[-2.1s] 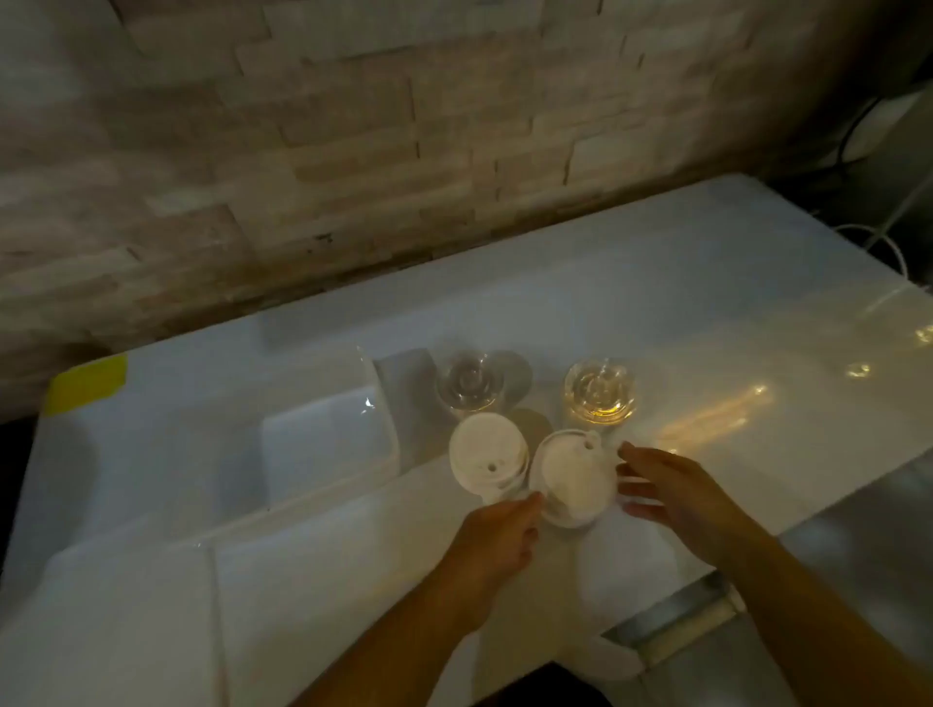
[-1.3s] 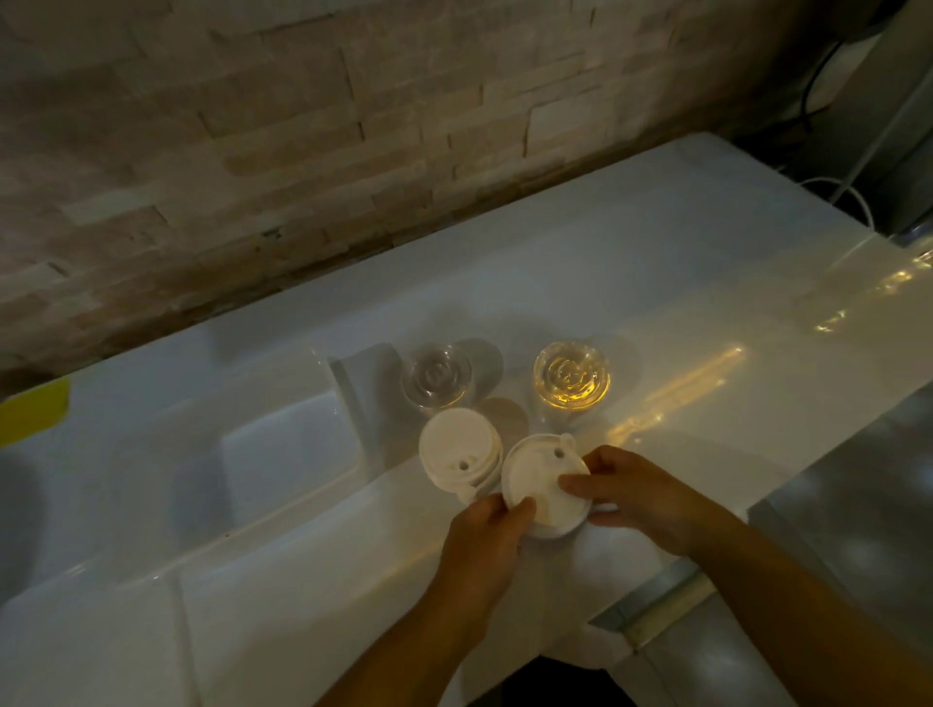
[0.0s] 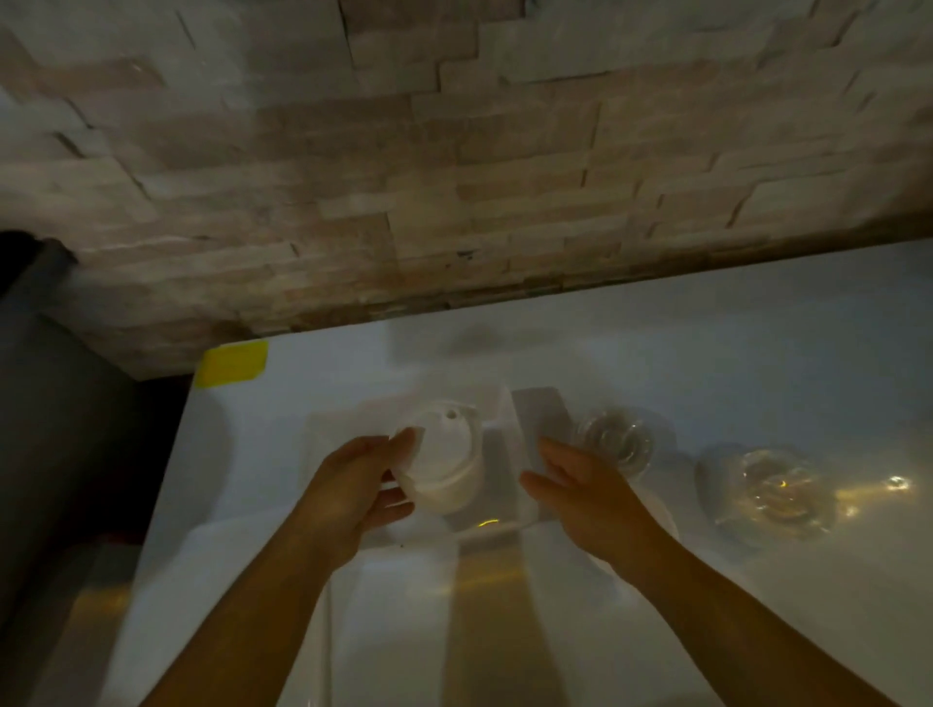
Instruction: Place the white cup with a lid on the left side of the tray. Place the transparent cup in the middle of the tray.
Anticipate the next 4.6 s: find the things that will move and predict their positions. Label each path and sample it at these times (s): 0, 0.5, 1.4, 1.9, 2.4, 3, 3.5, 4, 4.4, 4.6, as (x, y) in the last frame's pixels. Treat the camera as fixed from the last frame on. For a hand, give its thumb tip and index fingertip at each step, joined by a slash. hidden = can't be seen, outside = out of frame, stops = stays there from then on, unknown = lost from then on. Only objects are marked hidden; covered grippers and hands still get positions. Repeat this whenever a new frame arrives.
stack of white cup lids: (442, 456) (468, 436) stops
stack of transparent cup lids: (780, 491) (780, 491) (780, 491) (780, 491) (777, 493) (773, 499) (787, 508) (713, 485) (481, 494) (403, 476)
left hand: (419, 435)/(414, 448) (453, 422)/(442, 433) (452, 432)/(449, 437) (615, 473)/(607, 462) (788, 499)/(739, 495) (770, 510)/(756, 506) (810, 511)/(779, 495) (687, 492)/(643, 452) (452, 494)/(451, 459) (360, 463)/(372, 440)
right hand: (518, 477)/(520, 460) (537, 491)/(502, 467) (531, 484)/(513, 489) (741, 471)/(727, 460) (785, 480)/(773, 469) (791, 486)/(767, 483) (793, 498)/(780, 455) (729, 486)/(702, 434) (477, 502)/(476, 443) (399, 477)/(402, 434)

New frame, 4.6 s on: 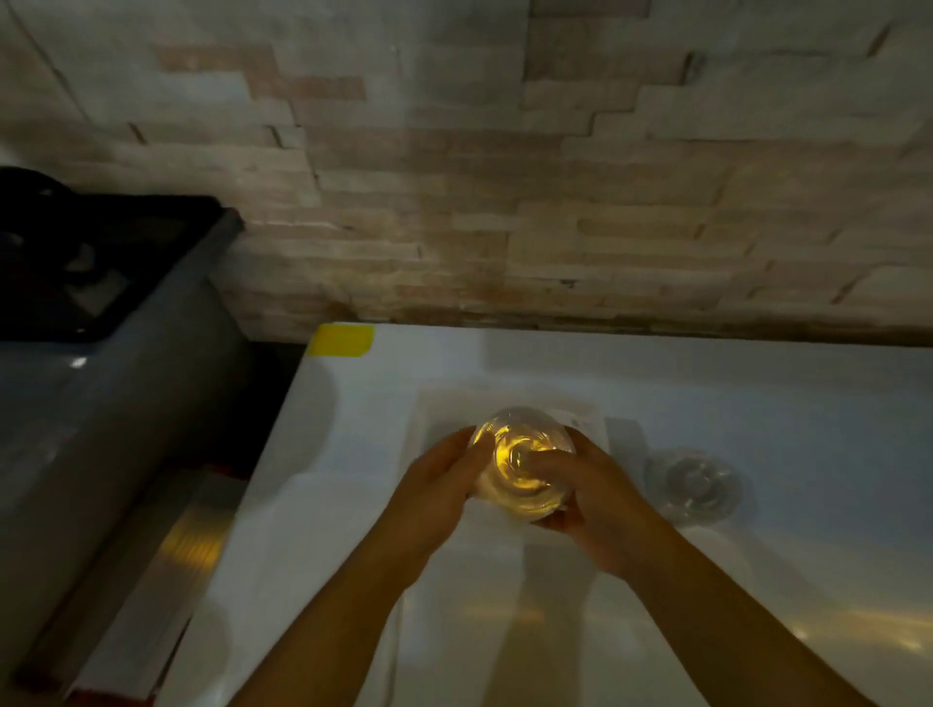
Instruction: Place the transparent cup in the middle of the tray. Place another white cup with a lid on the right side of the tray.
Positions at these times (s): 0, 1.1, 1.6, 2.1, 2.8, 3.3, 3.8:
stack of transparent cup lids: (522, 462) (453, 441) (452, 437) (451, 433) (448, 434) (454, 429) (454, 429)
left hand: (494, 440)/(493, 426) (405, 460)/(423, 440) (410, 458)/(412, 429) (452, 453)/(427, 403) (412, 442)/(421, 416) (469, 507)/(481, 495) (650, 569)/(658, 573)
right hand: (520, 461)/(519, 427) (463, 432)/(465, 430) (471, 417)/(472, 426) (464, 425)/(478, 426) (460, 417)/(462, 428) (561, 510)/(552, 493) (769, 580)/(766, 560)

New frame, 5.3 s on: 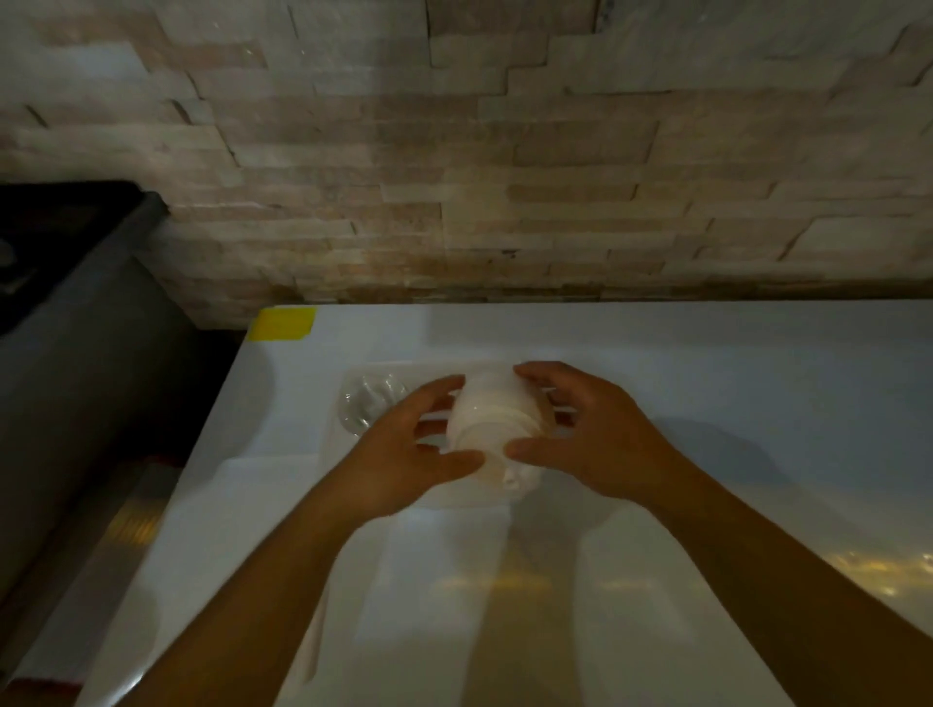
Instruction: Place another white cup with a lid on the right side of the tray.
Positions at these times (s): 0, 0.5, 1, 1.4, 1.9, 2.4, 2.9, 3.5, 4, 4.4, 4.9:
left hand: (482, 463)/(469, 384) (480, 460)/(468, 394) (481, 470)/(463, 396) (475, 477)/(462, 407) (474, 478)/(461, 407) (469, 454)/(462, 367) (488, 459)/(481, 379) (479, 469)/(471, 383) (477, 470)/(472, 391) (469, 400)/(465, 383) (456, 380)/(480, 414)
right hand: (502, 453)/(511, 369) (495, 463)/(499, 381) (490, 466)/(481, 387) (495, 463)/(486, 383) (492, 458)/(475, 383) (499, 453)/(503, 365) (499, 455)/(493, 378) (504, 449)/(501, 372) (507, 458)/(500, 375) (522, 452)/(516, 380) (516, 460)/(511, 389)

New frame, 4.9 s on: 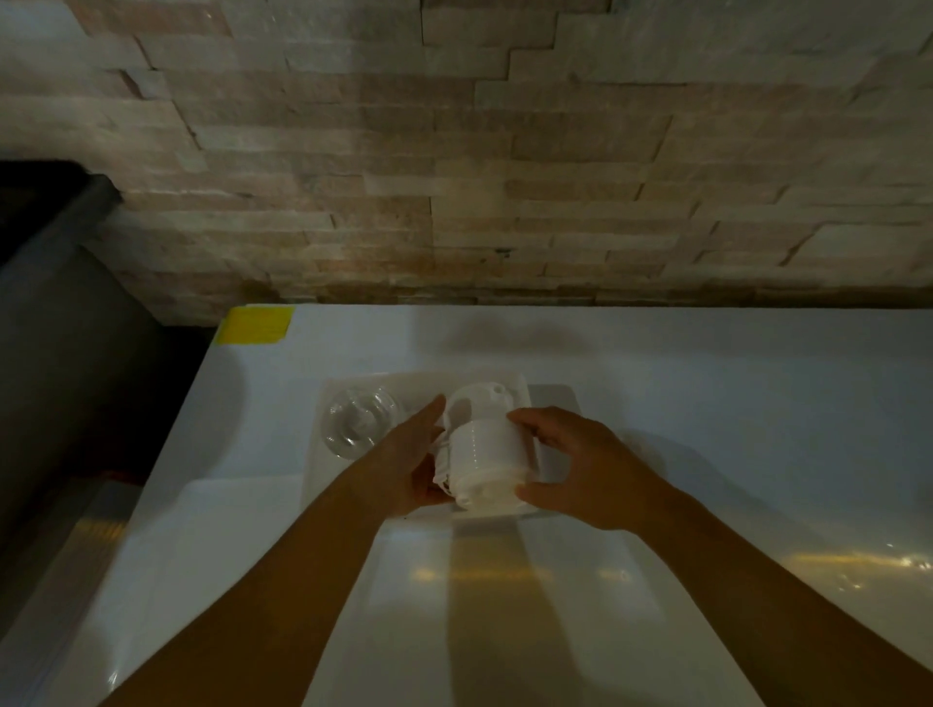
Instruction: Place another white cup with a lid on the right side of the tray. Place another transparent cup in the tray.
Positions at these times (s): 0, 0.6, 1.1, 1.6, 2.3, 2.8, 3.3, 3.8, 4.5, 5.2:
stack of white cup lids: (487, 462) (485, 470) (484, 475) (485, 471) (498, 481) stops
stack of transparent cup lids: (632, 463) (632, 463) (632, 463) (632, 463) (632, 463) (629, 476) (636, 492) (565, 467) (381, 478) (354, 496)
left hand: (447, 397)/(473, 432) (464, 445)/(453, 466) (478, 468)/(466, 480) (469, 499)/(477, 477) (617, 570)/(606, 518) (651, 508)/(634, 493) (652, 527)/(639, 509) (524, 503)/(504, 449) (311, 445)/(333, 424) (329, 446)/(364, 415)
right hand: (513, 491)/(508, 411) (502, 494)/(494, 418) (503, 485)/(495, 433) (497, 539)/(491, 464) (652, 477)/(656, 439) (636, 474)/(633, 465) (643, 498)/(649, 464) (572, 473)/(569, 426) (396, 487)/(391, 429) (361, 520)/(352, 460)

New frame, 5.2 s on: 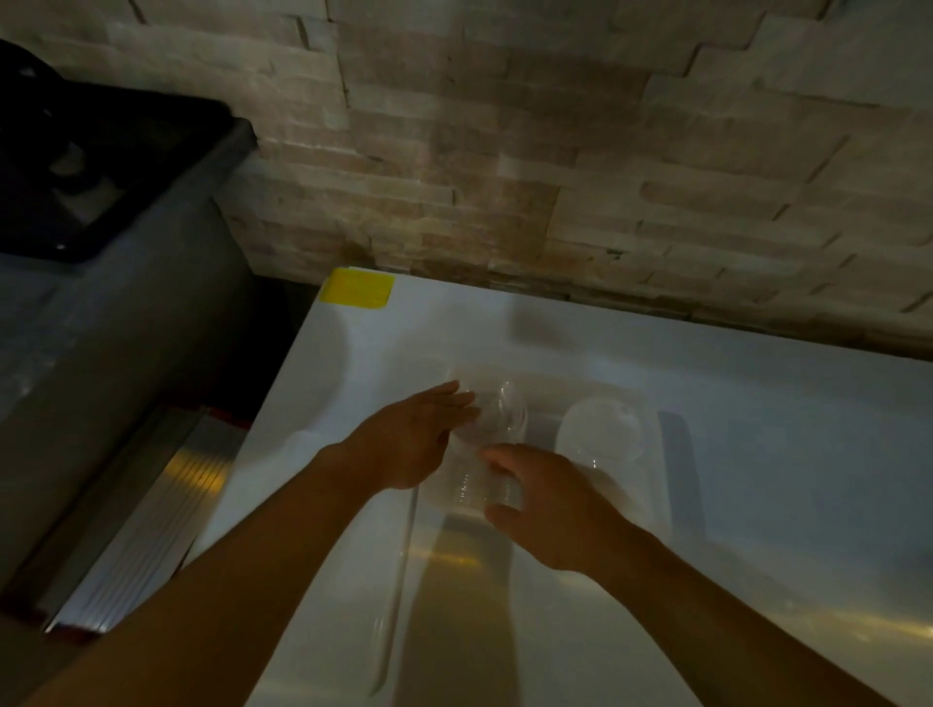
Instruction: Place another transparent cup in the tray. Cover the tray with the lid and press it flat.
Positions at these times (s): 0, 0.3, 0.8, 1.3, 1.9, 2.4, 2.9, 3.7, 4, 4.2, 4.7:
translucent rectangular tray lid: (321, 554) (321, 554) (321, 554) (321, 554) (313, 558) (308, 548) (301, 544) (315, 560) (402, 595) (482, 563) (560, 481)
left hand: (444, 421)/(479, 397) (450, 421)/(478, 394) (308, 488)/(317, 462) (234, 515)/(249, 499) (248, 497)/(255, 507) (250, 472)/(255, 489) (252, 488)/(259, 485) (253, 399)/(251, 336) (373, 403)/(385, 410) (403, 381)/(414, 407) (464, 362)/(468, 380)
right hand: (482, 501)/(474, 439) (485, 497)/(480, 437) (477, 539)/(473, 501) (375, 580)/(387, 551) (372, 549)/(378, 537) (369, 545)/(386, 530) (374, 545)/(374, 541) (352, 510)/(319, 486) (463, 514)/(443, 490) (604, 493)/(594, 463) (692, 433)/(681, 425)

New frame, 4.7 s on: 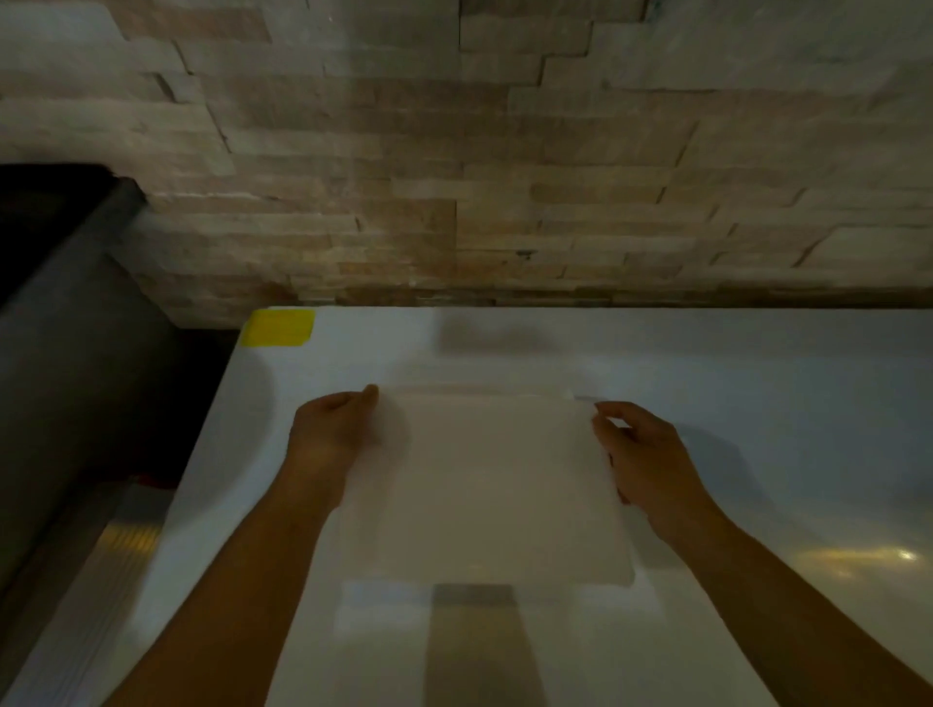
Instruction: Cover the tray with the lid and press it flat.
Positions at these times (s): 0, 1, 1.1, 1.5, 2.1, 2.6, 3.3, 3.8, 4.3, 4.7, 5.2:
translucent rectangular tray lid: (485, 485) (477, 459) (477, 460) (480, 460) (479, 459) (482, 468) (475, 466) (477, 464) (478, 464) (477, 460) (485, 442)
left hand: (374, 387)/(383, 403) (378, 376)/(383, 380) (377, 379)/(383, 378) (375, 381)/(387, 382) (459, 456)/(453, 404) (468, 471)/(452, 415) (480, 474)/(459, 411) (481, 471)/(462, 409) (492, 490)/(465, 412) (486, 490)/(463, 418) (478, 456)/(462, 400)
right hand: (600, 417)/(590, 411) (565, 379)/(563, 388) (564, 378)/(562, 386) (563, 383)/(547, 381) (524, 437)/(518, 400) (517, 460)/(519, 413) (579, 492)/(589, 551) (582, 502)/(593, 554) (525, 477)/(512, 434) (519, 474)/(520, 431) (518, 459)/(525, 412)

